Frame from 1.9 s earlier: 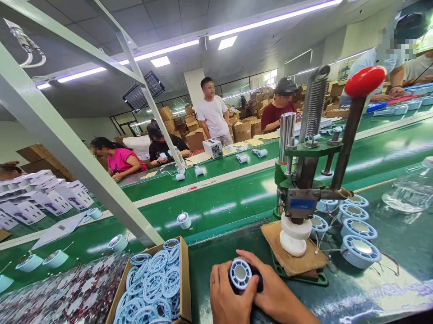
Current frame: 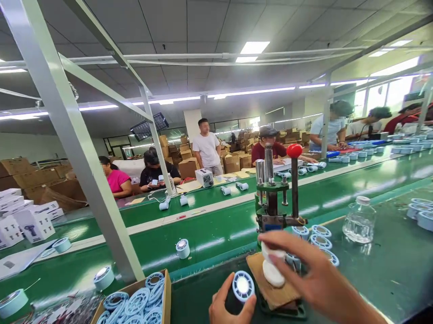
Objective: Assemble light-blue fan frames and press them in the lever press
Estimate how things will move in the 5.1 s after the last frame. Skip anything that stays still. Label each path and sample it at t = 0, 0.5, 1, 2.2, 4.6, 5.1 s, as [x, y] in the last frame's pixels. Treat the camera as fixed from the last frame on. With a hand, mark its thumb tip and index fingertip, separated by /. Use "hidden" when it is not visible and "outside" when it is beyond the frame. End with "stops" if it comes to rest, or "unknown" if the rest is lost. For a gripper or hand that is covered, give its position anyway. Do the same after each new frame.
press lever with red knob: [295, 175] [294, 182] [295, 184] [320, 216] [296, 173] [296, 173]
light-blue fan housing with grille: [243, 286] [258, 268] [271, 265] [273, 269] hidden hidden
light-blue fan housing: [183, 248] [183, 248] [183, 248] [183, 248] [213, 241] [220, 286]
left hand: [249, 293]/[235, 273] [263, 274]/[252, 257] [276, 267]/[264, 252] [278, 274]/[263, 253] unknown
right hand: [274, 259]/[261, 238] [280, 137]/[272, 141] [282, 139]/[274, 140] [338, 174]/[323, 171] [207, 246]/[212, 232] [215, 292]/[217, 264]

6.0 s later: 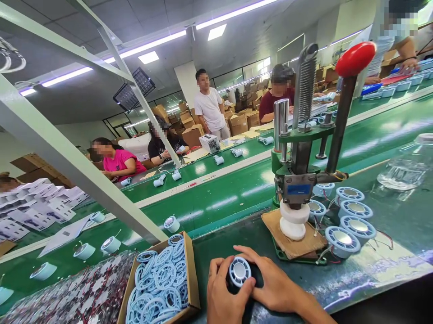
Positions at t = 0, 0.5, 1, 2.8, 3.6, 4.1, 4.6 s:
light-blue fan housing: [239, 274] [241, 273] [285, 229] [289, 230] [311, 257] [330, 279] [346, 261]
light-blue grille ring: [239, 270] [240, 271] [286, 226] [289, 226] [306, 260] [320, 286] [335, 250]
left hand: [245, 279]/[235, 259] [243, 284]/[230, 262] [293, 234]/[276, 215] [298, 242]/[281, 220] [325, 320]/[301, 268] [289, 283]/[287, 257] [289, 261]/[288, 234]
right hand: [254, 289]/[234, 250] [253, 291]/[236, 254] [323, 118]/[323, 87] [356, 175]/[395, 135] unknown

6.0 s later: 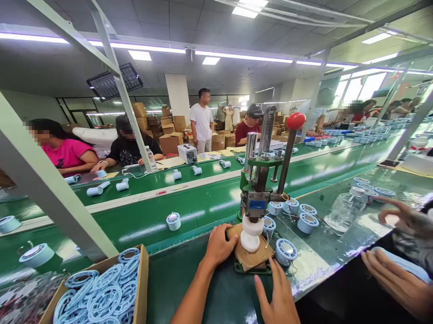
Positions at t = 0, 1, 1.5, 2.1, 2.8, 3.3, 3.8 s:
light-blue fan housing: [174, 221] [174, 221] [174, 221] [187, 224] [209, 291] stops
light-blue grille ring: hidden hidden hidden [186, 310] [207, 290] stops
left hand: [235, 234]/[232, 225] [221, 236]/[218, 225] [115, 272]/[125, 263] outside/[181, 292] [203, 313]/[210, 270] [212, 304]/[208, 275] [210, 311]/[206, 276]

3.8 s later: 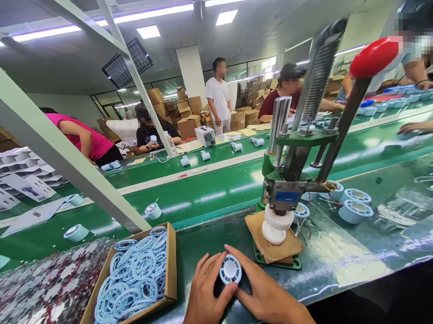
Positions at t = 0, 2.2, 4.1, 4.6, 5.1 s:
press lever with red knob: [350, 106] [361, 137] hidden [341, 116] [341, 116]
light-blue fan housing: [231, 271] [276, 230] hidden hidden hidden
light-blue fan housing: [153, 212] [153, 212] hidden [196, 248] [215, 265]
light-blue grille ring: [230, 269] [274, 223] hidden hidden hidden
left hand: [232, 287]/[227, 257] [279, 235]/[265, 213] [143, 246]/[154, 239] unknown
right hand: [233, 288]/[226, 250] [423, 16]/[372, 27] unknown

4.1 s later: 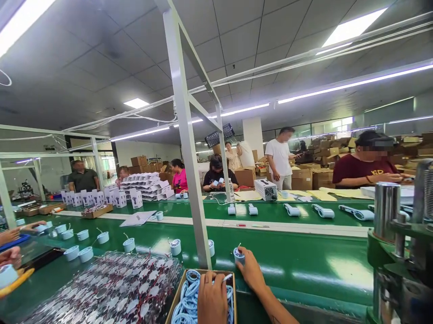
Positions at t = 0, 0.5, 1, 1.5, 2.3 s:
light-blue fan housing: hidden [300, 305] outside outside outside

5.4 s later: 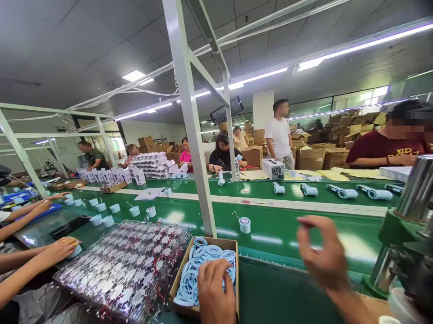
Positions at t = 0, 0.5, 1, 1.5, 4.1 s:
light-blue fan housing: [245, 225] [248, 223] [262, 240] [295, 317] hidden
light-blue grille ring: hidden [225, 255] [227, 254] [292, 312] hidden
left hand: [226, 275]/[236, 269] [222, 266]/[228, 262] [227, 262]/[222, 242] outside/[290, 292] unknown

